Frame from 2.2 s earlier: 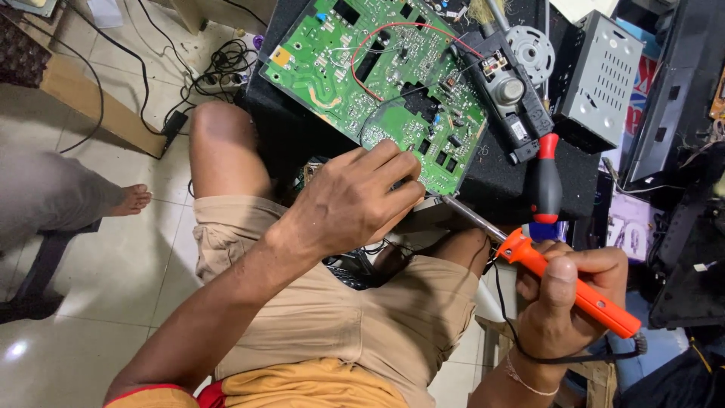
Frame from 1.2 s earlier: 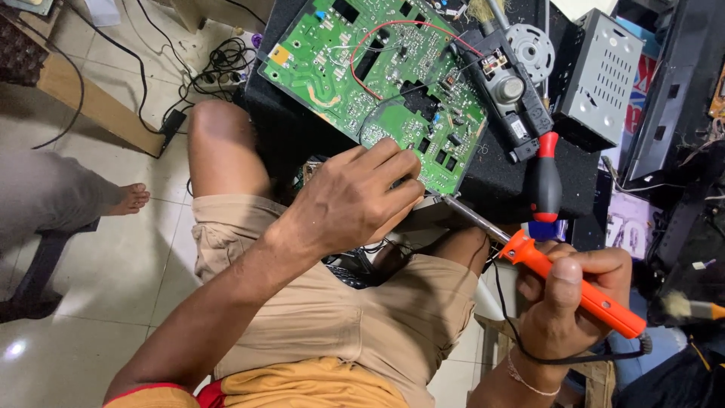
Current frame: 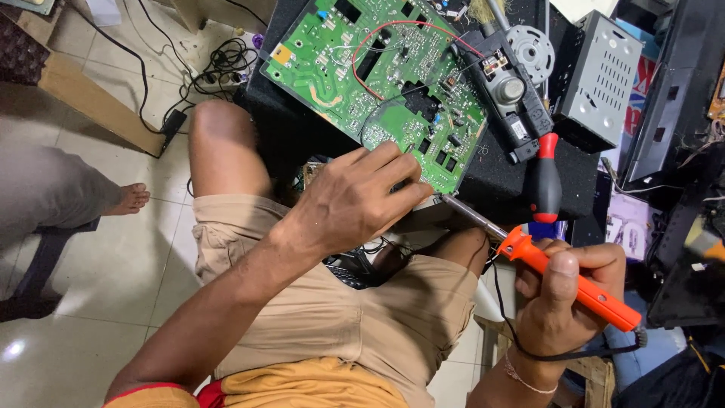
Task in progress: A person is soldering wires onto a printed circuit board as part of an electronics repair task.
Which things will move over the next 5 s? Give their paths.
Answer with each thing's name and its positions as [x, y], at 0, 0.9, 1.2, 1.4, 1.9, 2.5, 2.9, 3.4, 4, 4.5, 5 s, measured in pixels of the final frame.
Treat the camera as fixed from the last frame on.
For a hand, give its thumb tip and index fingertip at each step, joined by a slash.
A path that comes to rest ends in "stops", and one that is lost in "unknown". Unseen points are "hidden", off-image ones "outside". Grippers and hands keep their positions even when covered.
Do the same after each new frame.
orange-handled soldering iron: [544, 264] [547, 263] [551, 262] [551, 264] [551, 264] [586, 277] [586, 299] [576, 301] [570, 291] [561, 279] [565, 277]
short black wire: [402, 182] [406, 184] [405, 185] [405, 186] [405, 186] [401, 180] [400, 180] [400, 154] [400, 152] [400, 154] [397, 161]
left hand: [425, 182]/[414, 190] [414, 177]/[418, 187] [412, 181]/[416, 190] [409, 177]/[417, 186] [414, 178]/[416, 190] [434, 195]/[417, 187] [434, 195]/[429, 186] [443, 185]/[438, 184] [435, 183]/[433, 180] [430, 183]/[429, 181] [418, 176]/[425, 176]
right hand: [566, 254]/[565, 271] [574, 258]/[571, 269] [580, 258]/[574, 271] [579, 260]/[571, 271] [578, 260]/[571, 271] [624, 286]/[612, 294] [628, 321]/[611, 321] [611, 312]/[596, 319] [603, 300]/[588, 304] [596, 288]/[582, 292] [601, 285]/[583, 287]

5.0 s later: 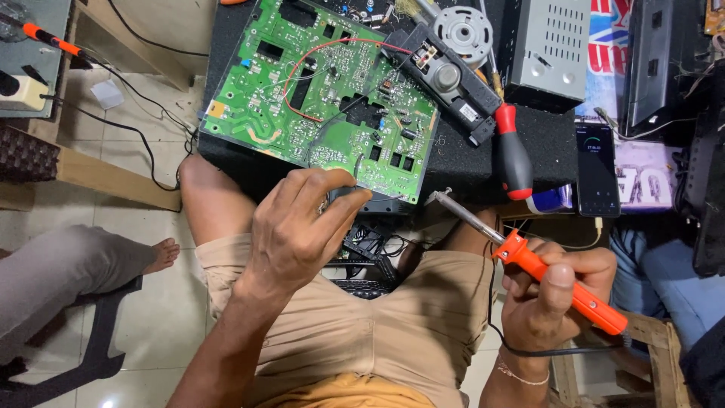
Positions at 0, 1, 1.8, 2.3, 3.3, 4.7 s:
orange-handled soldering iron: [530, 262] [507, 250] [500, 249] [499, 251] [501, 241] [516, 243]
left hand: [359, 193]/[365, 191] [378, 234]/[364, 241] [377, 248]/[370, 251] [372, 252]/[368, 253] [366, 250]/[367, 255] [367, 252]/[365, 256]
right hand: [561, 265]/[555, 267] [527, 250]/[530, 250] [515, 242]/[526, 247] [508, 248]/[524, 246] [501, 233]/[516, 233] [526, 240]/[542, 241]

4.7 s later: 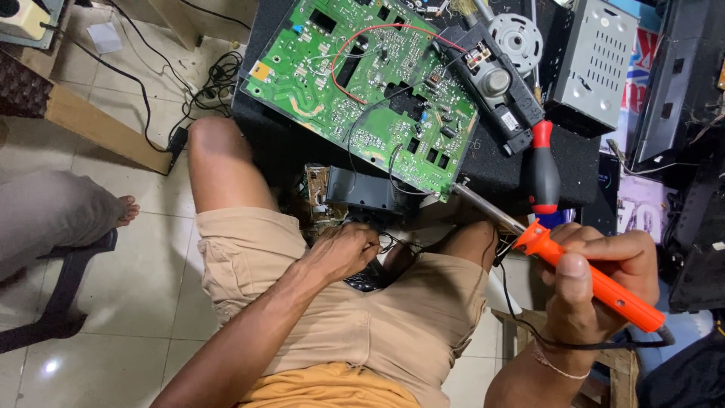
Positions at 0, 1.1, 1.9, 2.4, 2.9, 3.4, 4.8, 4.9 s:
orange-handled soldering iron: [558, 255] [612, 220] [632, 248] [614, 249] [602, 259] [593, 257] [534, 253] [532, 252]
thin silver solder wire: [339, 56] [339, 56] [346, 52] [398, 112] [429, 219] [457, 267] [417, 205] [417, 204]
left hand: [375, 245]/[372, 249] [377, 253]/[374, 259] [346, 59]/[328, 39] [391, 126]/[377, 129] [424, 235]/[412, 232] [442, 269]/[441, 270] [409, 205]/[407, 207] [408, 203]/[406, 207]
right hand: [574, 254]/[583, 257] [644, 240]/[633, 234] [674, 275]/[652, 259] [658, 274]/[636, 262] [641, 280]/[624, 275] [628, 276]/[615, 273] [561, 262]/[554, 259] [559, 260]/[553, 258]

